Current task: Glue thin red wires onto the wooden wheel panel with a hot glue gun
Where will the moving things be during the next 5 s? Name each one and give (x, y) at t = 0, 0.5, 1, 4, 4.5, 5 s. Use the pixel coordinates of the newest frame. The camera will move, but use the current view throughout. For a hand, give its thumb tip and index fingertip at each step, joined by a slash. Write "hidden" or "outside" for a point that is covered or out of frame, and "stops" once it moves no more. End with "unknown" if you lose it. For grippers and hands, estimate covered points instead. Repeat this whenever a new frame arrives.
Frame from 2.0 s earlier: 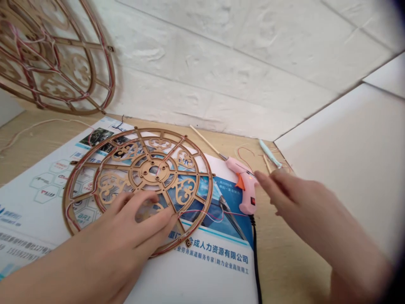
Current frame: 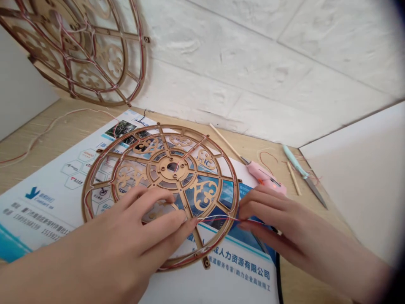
round wooden wheel panel: (167, 177) (165, 177) (162, 177) hidden (167, 188) hidden
thin red and white wire: (220, 217) (218, 209) (223, 219) (230, 219) (223, 218) (217, 220)
left hand: (152, 250)/(193, 227) (158, 262)/(192, 228) (163, 246)/(184, 230) unknown
right hand: (241, 223)/(236, 231) (255, 194)/(235, 199) (267, 201)/(249, 220) (261, 210)/(259, 206) (248, 193)/(247, 200) (231, 188)/(230, 195)

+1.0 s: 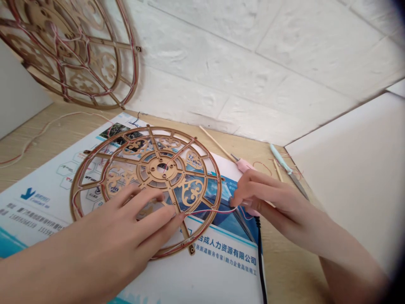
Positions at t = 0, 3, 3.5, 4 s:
round wooden wheel panel: (156, 176) hidden (160, 186) hidden
right hand: (249, 193)/(234, 210) (245, 201)/(244, 198) (234, 187)/(235, 194) (220, 183)/(220, 190)

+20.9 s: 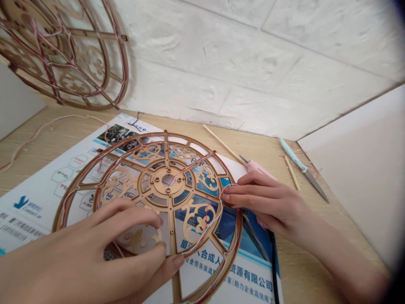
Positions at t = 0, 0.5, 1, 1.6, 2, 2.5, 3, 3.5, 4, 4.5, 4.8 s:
round wooden wheel panel: hidden hidden (163, 197) (168, 205) (171, 205) (167, 200) (167, 204) stops
thin red and white wire: (212, 225) hidden hidden (215, 238) (216, 230) (213, 220) (215, 214) (217, 214) (219, 211) (221, 211) (223, 213)
right hand: (242, 204)/(222, 203) (248, 194)/(237, 184) (242, 205)/(247, 204) (238, 219)/(236, 186) (237, 218)/(233, 190) (240, 193)/(224, 181) (217, 192)/(213, 201) (228, 196)/(224, 209) (230, 195)/(225, 207) (224, 199)/(224, 203) (224, 196)/(229, 201)

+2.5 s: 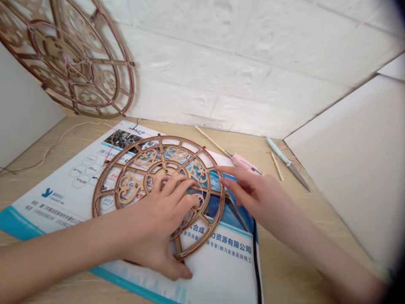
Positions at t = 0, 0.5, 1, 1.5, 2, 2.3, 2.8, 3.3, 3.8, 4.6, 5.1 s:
thin red and white wire: (200, 203) (201, 196) (203, 196) (205, 194) (206, 194) (208, 195) (207, 199) (205, 201) (206, 202) (208, 202) (210, 202)
left hand: (180, 280)/(193, 210) (185, 273)/(192, 210) (185, 275)/(196, 205) (185, 275)/(198, 203) (185, 277)/(204, 197) (182, 283)/(210, 191) (184, 279)/(207, 193) (181, 283)/(204, 191) (179, 280)/(204, 192) (179, 283)/(207, 192) (180, 282)/(207, 193)
right hand: (221, 177)/(211, 171) (203, 178)/(200, 186) (212, 181)/(209, 192) (214, 181)/(210, 191) (210, 185)/(210, 188) (210, 183)/(214, 187) (210, 180)/(213, 184) (209, 175)/(210, 168) (207, 186)/(204, 158) (210, 187)/(205, 151) (210, 186)/(205, 150)

